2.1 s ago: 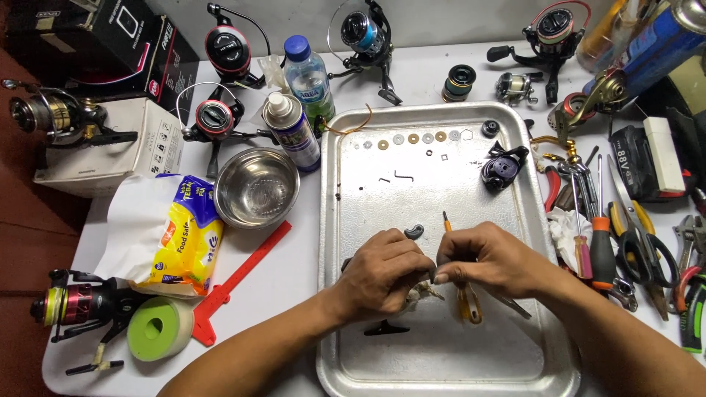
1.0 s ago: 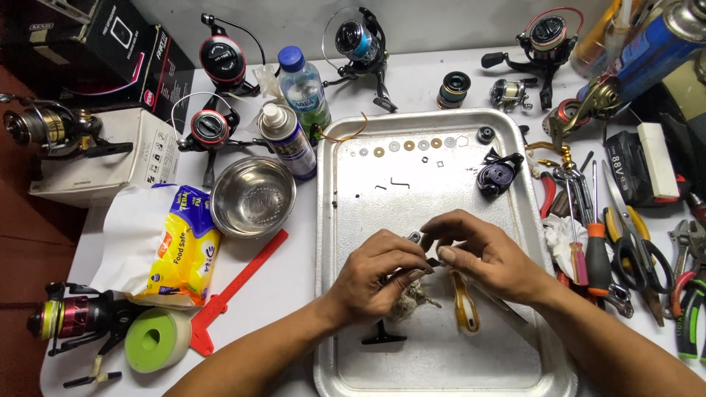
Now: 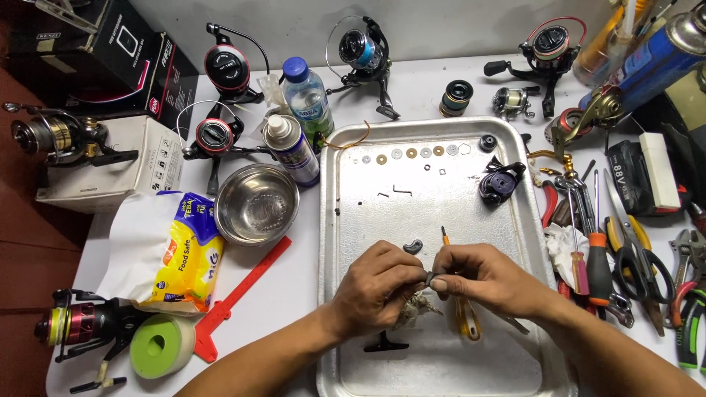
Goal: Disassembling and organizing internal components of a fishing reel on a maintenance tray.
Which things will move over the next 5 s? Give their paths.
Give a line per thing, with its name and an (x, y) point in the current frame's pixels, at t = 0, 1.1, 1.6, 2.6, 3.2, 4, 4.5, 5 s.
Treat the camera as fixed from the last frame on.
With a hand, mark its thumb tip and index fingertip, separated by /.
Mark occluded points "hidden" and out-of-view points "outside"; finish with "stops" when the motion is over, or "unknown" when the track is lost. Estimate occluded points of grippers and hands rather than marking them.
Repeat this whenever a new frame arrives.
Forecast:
small dark sandpaper piece: (430, 278) (428, 264) (425, 271) (429, 290) (432, 287) (432, 295) (435, 284) (437, 296)
left hand: (419, 283)/(424, 277) (424, 268)/(421, 262) (422, 281)/(419, 269) (426, 289)/(428, 283) (425, 289)/(431, 286) (433, 293)/(433, 289) (425, 287)/(430, 287) (427, 286)/(430, 289)
right hand: (433, 284)/(441, 290) (432, 270)/(434, 271) (427, 275)/(429, 280) (433, 296)/(439, 291) (436, 292)/(440, 287) (433, 301)/(442, 294) (439, 286)/(443, 279) (442, 302)/(440, 294)

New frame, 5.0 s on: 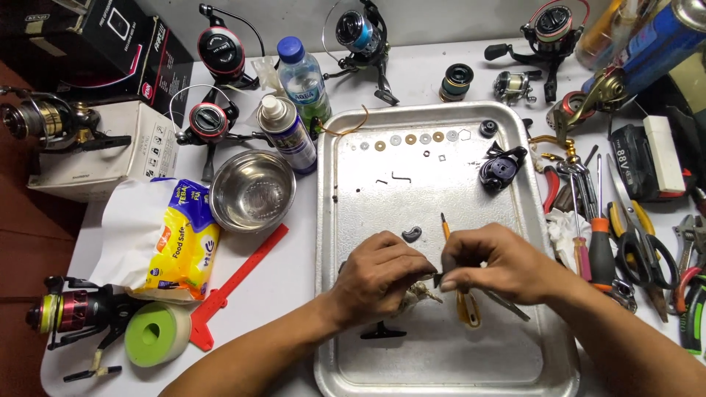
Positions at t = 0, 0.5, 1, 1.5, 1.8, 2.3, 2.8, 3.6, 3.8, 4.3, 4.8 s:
small dark sandpaper piece: (438, 280) (438, 264) (441, 253) (434, 282) (437, 292) (441, 280) (435, 289) (433, 289) (431, 292) (435, 285) (437, 278)
left hand: (427, 270)/(431, 272) (428, 273)/(433, 273) (416, 261)/(417, 255) (426, 268)/(427, 260) (431, 290)/(431, 286) (431, 287)/(437, 283) (431, 285)/(435, 279) (424, 283)/(434, 281) (416, 287)/(432, 284) stops
right hand: (442, 286)/(440, 278) (444, 267)/(444, 263) (445, 253)/(447, 250) (431, 282)/(433, 274) (438, 300)/(448, 286) (441, 281)/(445, 277) (437, 289)/(440, 281) (437, 286)/(440, 279) (435, 299)/(444, 288) (436, 290)/(444, 281) (439, 283)/(449, 274)

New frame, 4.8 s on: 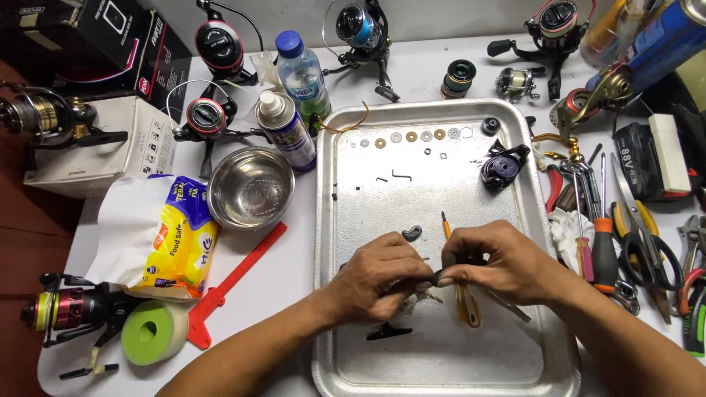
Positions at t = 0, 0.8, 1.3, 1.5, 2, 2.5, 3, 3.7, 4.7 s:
small dark sandpaper piece: (437, 278) (445, 262) (433, 278) (431, 281) (431, 276) (430, 278) (428, 274) stops
left hand: (414, 285)/(431, 280) (426, 278)/(434, 279) (423, 276)/(431, 276) stops
right hand: (439, 283)/(449, 274) (450, 269)/(453, 266) (434, 279)/(439, 271) (433, 283)/(438, 275) (434, 277)/(437, 272) (433, 277)/(438, 272) (434, 275)/(437, 272) (429, 279)/(435, 273) (432, 273)/(436, 268)

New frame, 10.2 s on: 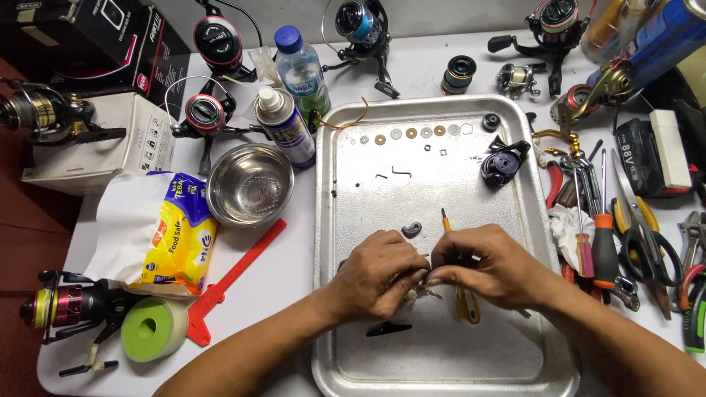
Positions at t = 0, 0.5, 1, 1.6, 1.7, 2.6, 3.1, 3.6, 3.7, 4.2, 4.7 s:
small dark sandpaper piece: (427, 278) (428, 275) (432, 265) (427, 267) (433, 247) (435, 250) (428, 264) (434, 257) (425, 267) (437, 241) (427, 254)
left hand: (423, 272)/(427, 273) (423, 274)/(426, 274) (421, 272)/(429, 272) (423, 269)/(426, 268) (424, 269)/(427, 268) (426, 270)/(430, 268) (423, 270)/(428, 267) (419, 264)/(423, 260) (421, 267)/(426, 265) (424, 265)/(426, 261) (417, 257)/(425, 249)
right hand: (431, 275)/(432, 271) (429, 276)/(436, 269) (433, 264)/(437, 261) (432, 269)/(433, 267) (442, 254)/(442, 253) (440, 254)/(441, 252) (433, 264)/(435, 261) (442, 261)/(443, 259) (430, 268)/(433, 266) (441, 245)/(443, 246) (433, 253)/(436, 251)

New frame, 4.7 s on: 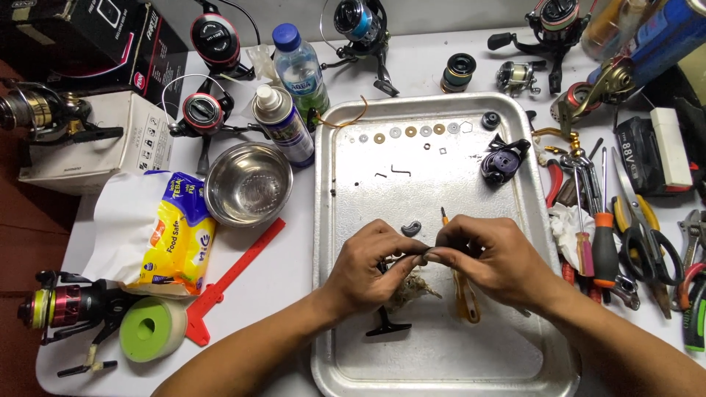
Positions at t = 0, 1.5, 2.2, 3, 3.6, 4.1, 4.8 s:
left hand: (417, 257)/(425, 249) (418, 253)/(424, 245) (419, 261)/(427, 251) (423, 260)/(428, 255) (416, 257)/(423, 253) (422, 270)/(425, 261) (420, 266)/(425, 260)

